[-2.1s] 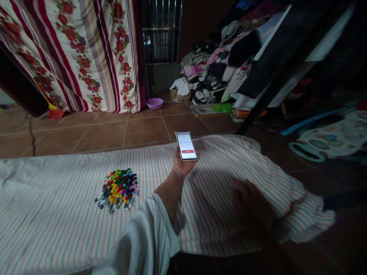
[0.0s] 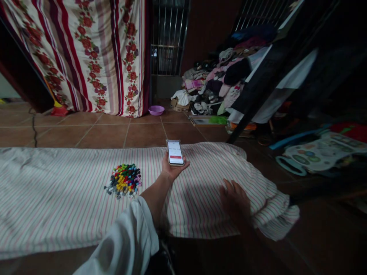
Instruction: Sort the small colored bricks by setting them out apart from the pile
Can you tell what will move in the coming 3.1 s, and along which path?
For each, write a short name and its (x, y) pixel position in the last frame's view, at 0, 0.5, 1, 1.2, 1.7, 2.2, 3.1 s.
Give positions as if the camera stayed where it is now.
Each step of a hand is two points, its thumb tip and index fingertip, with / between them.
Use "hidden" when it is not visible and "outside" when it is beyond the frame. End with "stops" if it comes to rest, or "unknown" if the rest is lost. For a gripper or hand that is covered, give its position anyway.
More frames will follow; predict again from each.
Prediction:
smartphone: (175, 152) (148, 154) (112, 157) (93, 160) (71, 162) (63, 161) (62, 159)
left hand: (167, 152)/(178, 152) (141, 154)/(154, 153) (101, 158)/(117, 156) (83, 161)/(101, 159) (59, 163)/(80, 160) (47, 164)/(68, 161) (49, 160)/(68, 156)
right hand: (223, 188)/(224, 181) (222, 187)/(223, 179) (179, 190)/(182, 179) (177, 202)/(182, 187) (176, 205)/(182, 190) stops

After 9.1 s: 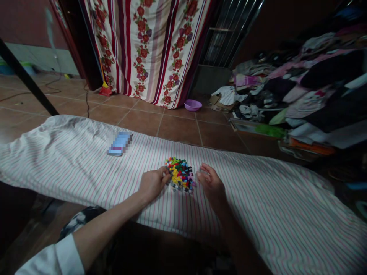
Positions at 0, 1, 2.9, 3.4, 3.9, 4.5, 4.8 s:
right hand: (197, 172)/(200, 165) (188, 186)/(181, 174) (183, 171)/(176, 162) (192, 187)/(188, 189) (189, 190)/(182, 189) (195, 167)/(189, 161) (186, 165)/(182, 159)

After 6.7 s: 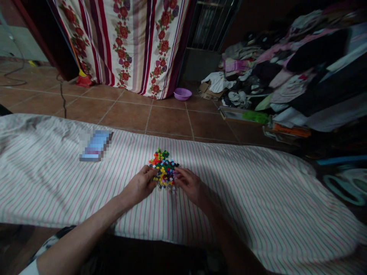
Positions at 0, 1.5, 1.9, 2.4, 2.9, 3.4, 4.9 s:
left hand: (154, 181)/(160, 171) (168, 169)/(169, 162) (167, 185)/(167, 169) (163, 199)/(164, 179) (164, 188)/(165, 171) (176, 187)/(174, 168) (156, 188)/(156, 167)
right hand: (176, 179)/(172, 170) (178, 170)/(173, 165) (177, 172)/(171, 167) (167, 190)/(166, 173) (173, 178)/(170, 169) (181, 174)/(175, 166) (187, 176)/(182, 173)

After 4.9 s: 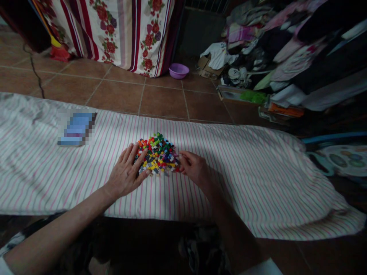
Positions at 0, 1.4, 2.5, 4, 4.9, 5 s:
left hand: (148, 171)/(147, 150) (150, 153)/(152, 139) (156, 158)/(156, 145) stops
right hand: (181, 157)/(176, 155) (169, 140)/(163, 135) (165, 142)/(158, 139) (200, 136)/(199, 134) (196, 138)/(194, 136) (196, 138)/(194, 136)

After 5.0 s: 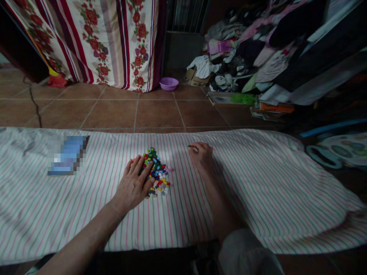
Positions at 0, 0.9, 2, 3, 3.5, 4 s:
small dark green brick: (189, 146) (188, 145) (183, 147) stops
left hand: (152, 179)/(152, 163) (151, 178)/(151, 162) (151, 182)/(150, 163) (157, 195)/(151, 167) (156, 170)/(151, 153) (156, 158)/(155, 149)
right hand: (190, 148)/(189, 146) (190, 147)/(188, 147) (184, 148)/(182, 147) (188, 149)/(186, 146) (179, 161)/(173, 158) (174, 167)/(167, 166)

